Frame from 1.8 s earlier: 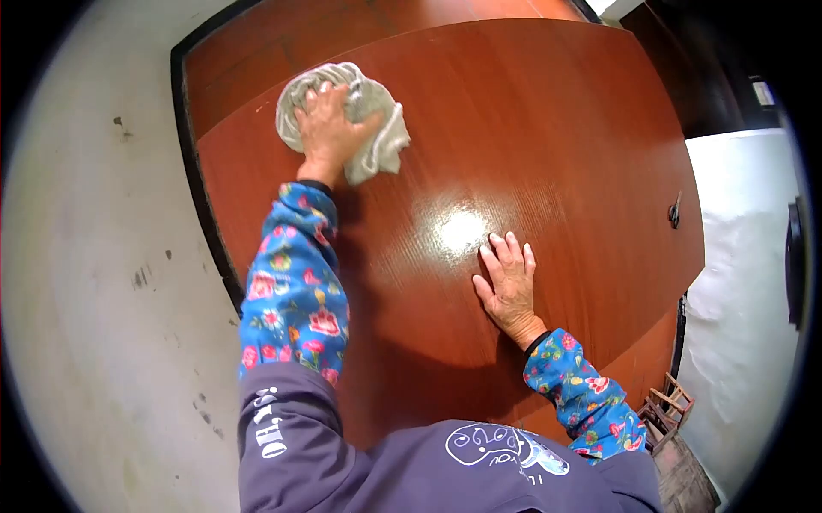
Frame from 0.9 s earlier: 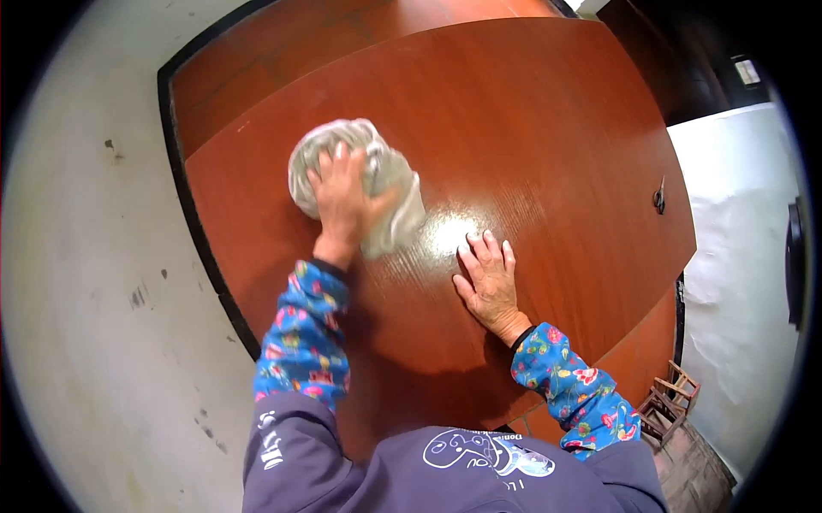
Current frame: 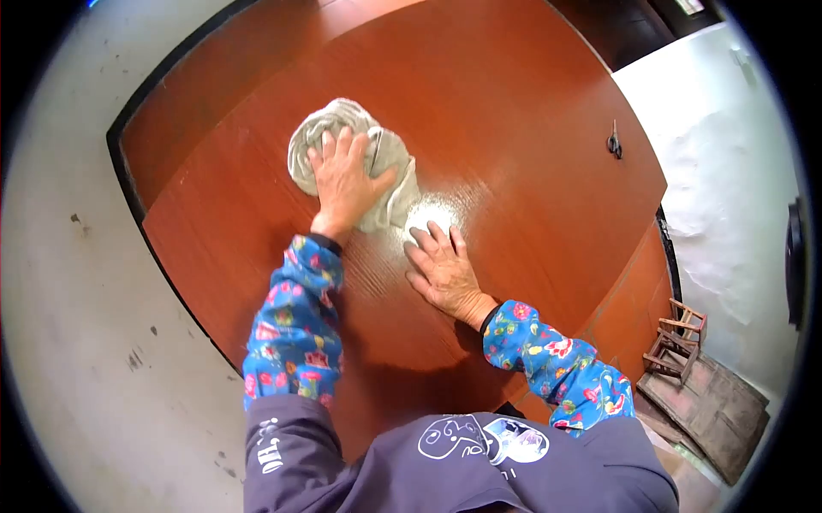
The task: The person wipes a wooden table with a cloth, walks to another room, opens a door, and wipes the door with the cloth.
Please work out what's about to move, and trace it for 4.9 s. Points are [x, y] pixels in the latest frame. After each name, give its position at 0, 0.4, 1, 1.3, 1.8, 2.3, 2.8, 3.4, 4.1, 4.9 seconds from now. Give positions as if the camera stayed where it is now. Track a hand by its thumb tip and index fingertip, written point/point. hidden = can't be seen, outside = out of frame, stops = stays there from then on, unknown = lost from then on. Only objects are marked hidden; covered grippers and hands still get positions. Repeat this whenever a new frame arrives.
off-white cloth: [352, 160] [343, 110] [344, 109] [370, 97] [410, 99] [371, 6] [349, 102] outside [278, 68] [213, 62]
left hand: [391, 170]/[365, 138] [373, 109]/[343, 82] [373, 109]/[340, 89] [398, 113]/[371, 84] [276, 111]/[247, 96] [284, 127]/[247, 115] [287, 124]/[252, 113] [289, 130]/[252, 119] [275, 129]/[234, 117] [258, 117]/[216, 119]
right hand: [411, 276]/[410, 247] [406, 276]/[406, 247] [381, 186]/[377, 163] [421, 95]/[422, 79] [384, 121]/[380, 90] [347, 6]/outside [341, 134]/[330, 112] [262, 4]/outside [280, 87]/[259, 83] [198, 70]/[201, 59]

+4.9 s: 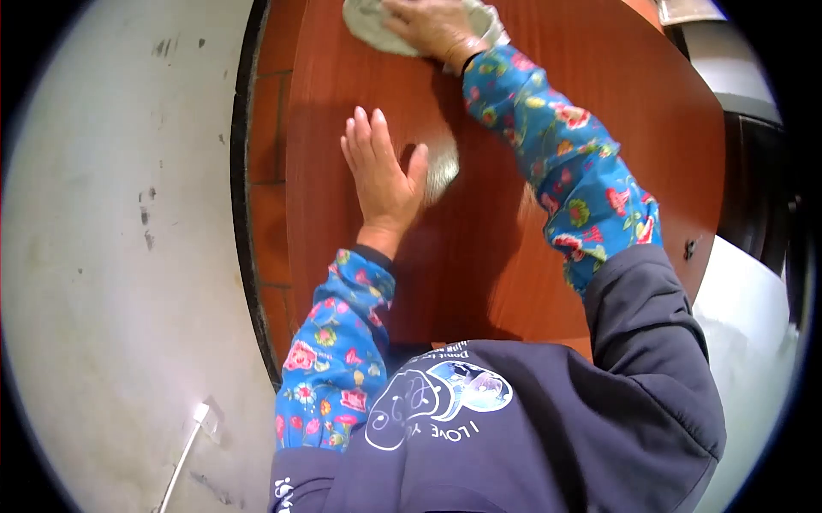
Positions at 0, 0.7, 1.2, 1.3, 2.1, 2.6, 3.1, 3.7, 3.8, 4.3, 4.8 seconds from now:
off-white cloth: [417, 23] [381, 287] [578, 285] [590, 284] [500, 290] [655, 285] [632, 268] [660, 251] [632, 274] [604, 261] [544, 340]
left hand: [422, 147]/[377, 111] [373, 327]/[346, 303] [334, 340]/[316, 320] [324, 341]/[307, 321] [435, 274]/[431, 242] [508, 134]/[492, 100] [524, 141]/[480, 109] [458, 329]/[420, 317] [464, 331]/[426, 320] [457, 317]/[421, 302] [451, 309]/[415, 293]
right hand: [395, 20]/[406, 3] [354, 304]/[349, 289] [568, 281]/[580, 272] [582, 274]/[595, 267] [484, 290]/[491, 282] [654, 270]/[666, 270] [617, 262]/[633, 249] [646, 236]/[665, 223] [614, 268]/[630, 254] [581, 256]/[597, 242] [524, 348]/[540, 338]

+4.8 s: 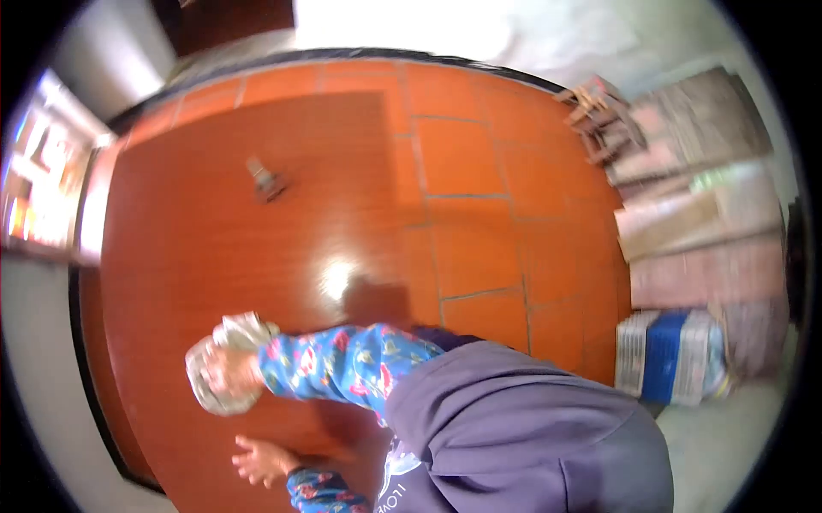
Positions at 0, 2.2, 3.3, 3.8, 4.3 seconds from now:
off-white cloth: [229, 366] [334, 274] [329, 147] [327, 149] [324, 351]
left hand: [238, 439]/[234, 460] [190, 357]/[171, 373] [263, 312]/[240, 325] [412, 301]/[384, 315] [422, 297]/[392, 311]
right hand: [224, 401]/[209, 391] [314, 292]/[305, 285] [322, 160]/[309, 147] [315, 157]/[302, 151] [332, 369]/[322, 375]

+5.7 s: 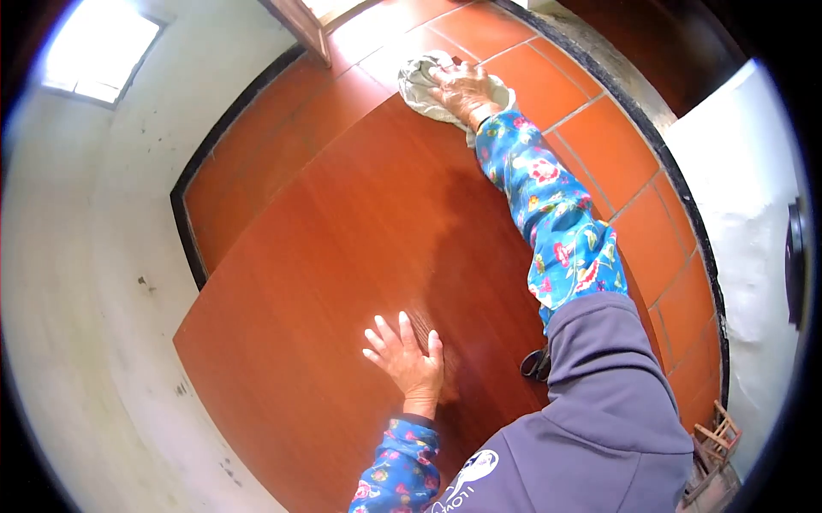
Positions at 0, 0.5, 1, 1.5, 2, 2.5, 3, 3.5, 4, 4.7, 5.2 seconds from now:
off-white cloth: [450, 91] [569, 191] [653, 371] [684, 371] [703, 370] [724, 235] [697, 123] [676, 66] [684, 79] [673, 9] outside
left hand: [430, 339]/[401, 318] [426, 332]/[398, 316] [416, 397]/[386, 385] [418, 452]/[395, 450] [633, 270]/[612, 256] [601, 127]/[580, 116] [638, 1]/outside [566, 9]/[551, 9] [609, 2]/[603, 3] outside unknown
right hand: [431, 92]/[430, 75] [556, 191]/[564, 167] [653, 371]/[660, 355] [615, 458]/[615, 461] [706, 365]/[706, 365] [726, 228]/[723, 229] [697, 115]/[697, 121] [676, 58]/[678, 67] [678, 63]/[676, 68] [683, 22]/[680, 23] outside

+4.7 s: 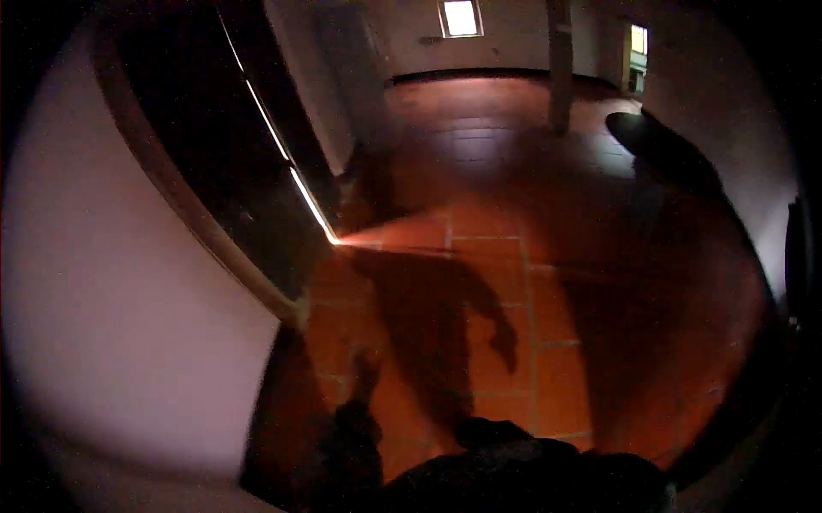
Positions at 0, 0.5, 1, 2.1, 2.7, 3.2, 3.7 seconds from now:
off-white cloth: [536, 410] [451, 280] hidden [352, 138] [304, 101] [307, 110] [313, 103]
dark wooden door leaf: [212, 154] [212, 154] [212, 154] [224, 132] [216, 119] [207, 128] [154, 172]
dark wooden door leaf: [290, 122] [290, 122] [290, 122] [290, 122] [300, 102] [294, 106] [292, 103]
left hand: [372, 360]/[370, 353] [281, 281]/[277, 279] [251, 162]/[241, 162] [253, 115]/[234, 119] [259, 100]/[236, 106] [248, 139]/[230, 140] [204, 185]/[187, 189]
right hand: [563, 415]/[558, 424] [439, 264]/[437, 277] [387, 224]/[387, 233] [347, 136]/[346, 139] [291, 107]/[292, 109] stops

